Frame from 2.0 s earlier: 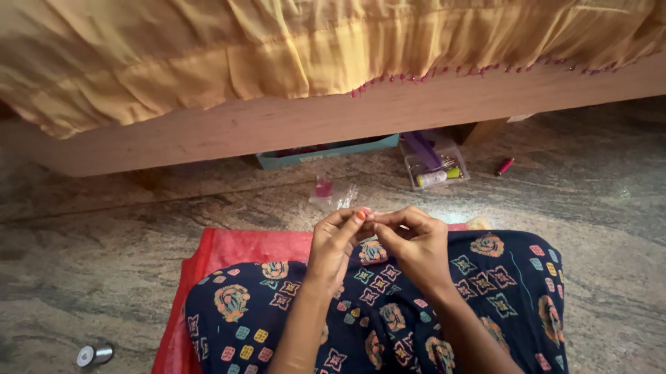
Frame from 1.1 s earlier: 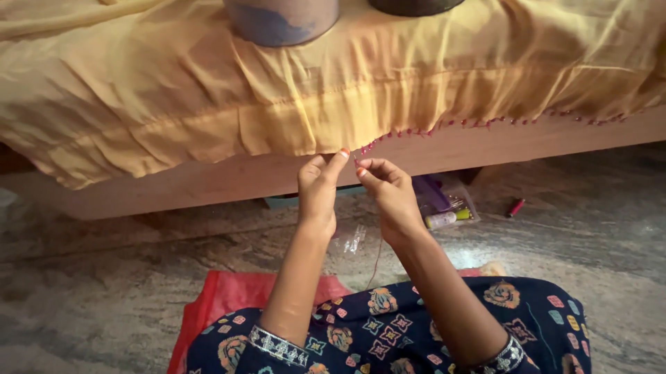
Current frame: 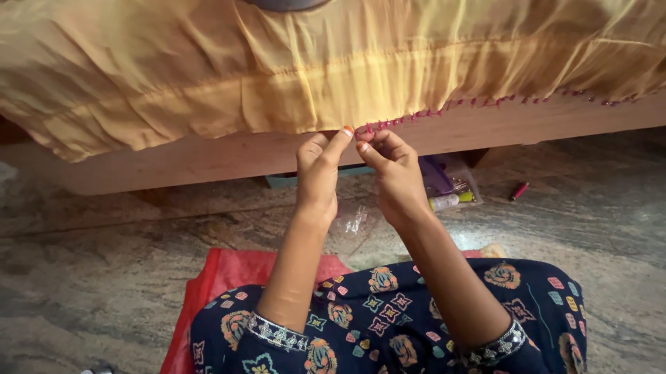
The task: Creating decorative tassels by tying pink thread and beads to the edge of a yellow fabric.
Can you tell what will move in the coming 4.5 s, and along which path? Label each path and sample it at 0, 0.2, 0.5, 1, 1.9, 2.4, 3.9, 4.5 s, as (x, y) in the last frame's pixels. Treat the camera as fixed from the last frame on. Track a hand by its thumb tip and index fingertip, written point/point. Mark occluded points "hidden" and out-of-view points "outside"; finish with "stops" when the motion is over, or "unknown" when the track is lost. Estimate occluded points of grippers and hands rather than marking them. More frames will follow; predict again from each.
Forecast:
needle with pink thread: (356, 139) (357, 139) (354, 139) (368, 131) (475, 188) (497, 204) (373, 194) (355, 194)
left hand: (346, 131)/(353, 132) (346, 129)/(354, 133) (342, 131)/(345, 128) (360, 151)/(367, 140) (355, 127)/(359, 120) (355, 128)/(358, 125) (352, 194)/(354, 188) (340, 196)/(345, 194)
right hand: (360, 144)/(362, 141) (362, 145)/(364, 142) (367, 141)/(370, 136) (384, 135)/(383, 130) (579, 230)/(580, 231) (632, 275)/(632, 279) (387, 209)/(386, 204) (371, 215)/(369, 208)

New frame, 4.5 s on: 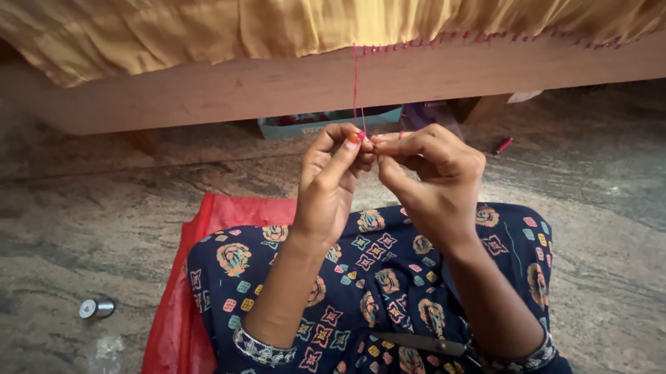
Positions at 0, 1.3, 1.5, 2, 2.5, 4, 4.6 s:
needle with pink thread: (366, 135) (378, 147) (380, 142) (393, 189) (382, 174) (363, 67) (365, 65)
pink bead: (361, 136) hidden hidden (377, 131) (362, 85) hidden hidden
left hand: (350, 139)/(355, 137) (376, 161)/(374, 155) (375, 161)/(374, 156) (365, 137)/(364, 129) (362, 90)/(360, 90) (345, 54)/(346, 67) (356, 45)/(363, 70)
right hand: (383, 156)/(381, 148) (386, 158)/(385, 147) (406, 158)/(401, 149) (431, 314)/(424, 303) unknown

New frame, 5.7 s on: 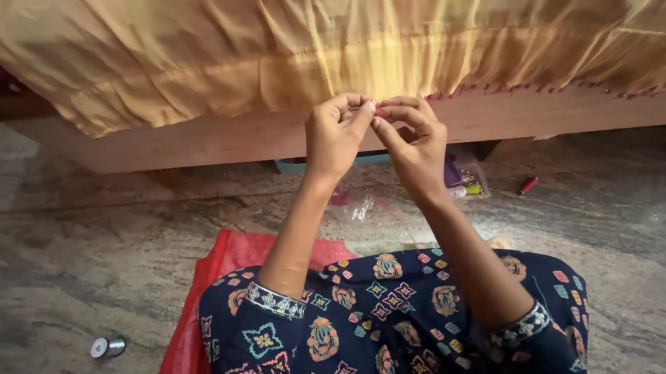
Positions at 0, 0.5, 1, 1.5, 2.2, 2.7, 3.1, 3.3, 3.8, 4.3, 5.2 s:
needle with pink thread: (377, 109) (375, 126) (370, 128) (371, 116) (391, 108) (392, 110) (383, 120) (366, 134) (375, 135) (378, 126) (366, 135)
left hand: (370, 100)/(371, 104) (361, 129)/(357, 122) (363, 127)/(363, 134) (360, 97)/(380, 126) (382, 112)/(386, 102) (379, 107)/(377, 108) (368, 124)/(368, 121) (352, 144)/(351, 144) (370, 139)/(370, 142) (373, 125)/(377, 124) (361, 128)/(362, 129)
right hand: (377, 121)/(376, 115) (389, 124)/(388, 123) (400, 119)/(394, 124) (387, 139)/(374, 124) (393, 113)/(394, 111) (406, 111)/(406, 106) (392, 118)/(396, 117) (391, 121)/(390, 122) (390, 115)/(384, 118) (386, 129)/(384, 130) unknown

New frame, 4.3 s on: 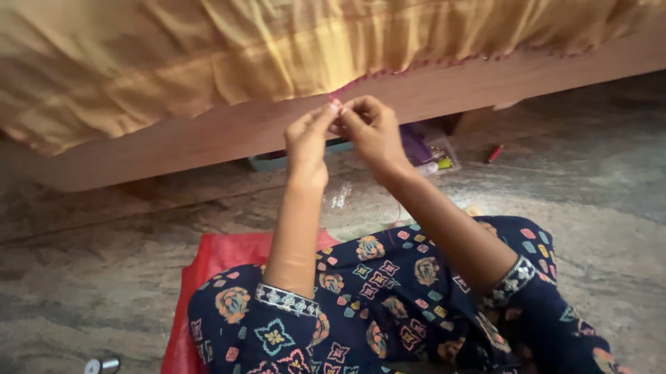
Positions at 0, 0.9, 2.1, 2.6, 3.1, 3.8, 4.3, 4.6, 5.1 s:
needle with pink thread: (337, 107) (329, 118) (334, 116) (328, 117) (332, 181) (329, 218) stops
large metal scissors: hidden hidden (437, 149) (418, 130) (449, 281) (439, 347) stops
left hand: (332, 107)/(337, 105) (323, 112)/(324, 113) (326, 115)/(329, 112) (325, 114)/(329, 114) (313, 159)/(316, 161) (318, 245)/(320, 248) (321, 245)/(323, 248) stops

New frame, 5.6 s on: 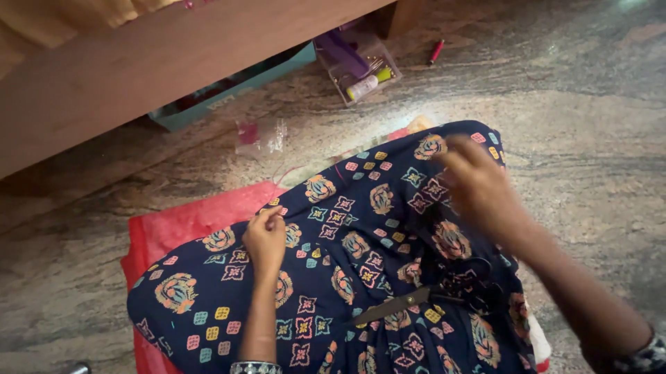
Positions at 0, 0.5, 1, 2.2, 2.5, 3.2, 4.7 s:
needle with pink thread: (283, 183) (302, 198) (316, 183) hidden hidden (270, 127) (182, 42)
left hand: (278, 216)/(278, 210) (296, 212)/(293, 207) (299, 176)/(297, 173) (378, 70)/(376, 74) (378, 70)/(375, 69) (247, 110)/(262, 100) (162, 38)/(170, 45)
right hand: (437, 183)/(435, 170) (386, 193)/(372, 186) (343, 197)/(326, 193) (333, 216)/(324, 209) (338, 207)/(329, 205) (282, 118)/(280, 114) (193, 52)/(190, 48)

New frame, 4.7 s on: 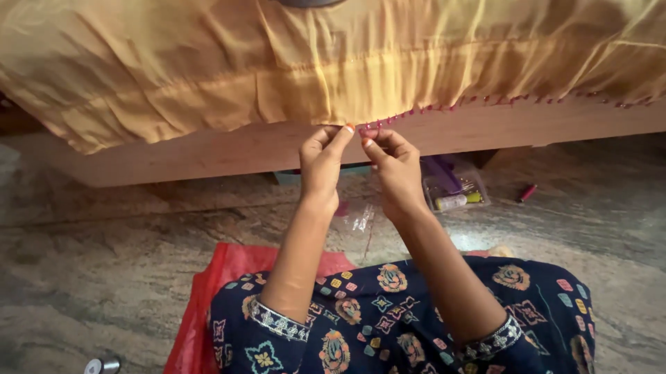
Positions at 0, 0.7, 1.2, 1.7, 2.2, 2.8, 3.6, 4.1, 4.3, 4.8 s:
needle with pink thread: (360, 133) (358, 133) (360, 136) (363, 136) (368, 156) (474, 210) (480, 214) (375, 191) (362, 191) (359, 197)
pink bead: hidden hidden hidden hidden hidden hidden hidden (362, 196) (354, 199) (351, 204)
left hand: (348, 128)/(351, 133) (349, 127)/(351, 135) (352, 128)/(354, 131) (353, 128)/(355, 128) (363, 164)/(368, 157) (354, 131)/(357, 127) (353, 132)/(353, 131) (356, 200)/(351, 198) (348, 204)/(342, 202) (345, 210)/(339, 208)
right hand: (364, 142)/(363, 138) (363, 139)/(362, 135) (363, 142)/(364, 137) (375, 138)/(382, 132) (401, 163)/(400, 161) (560, 258)/(560, 262) (556, 265)/(559, 264) (394, 187)/(391, 180) (380, 189)/(376, 183) (374, 195)/(369, 189)

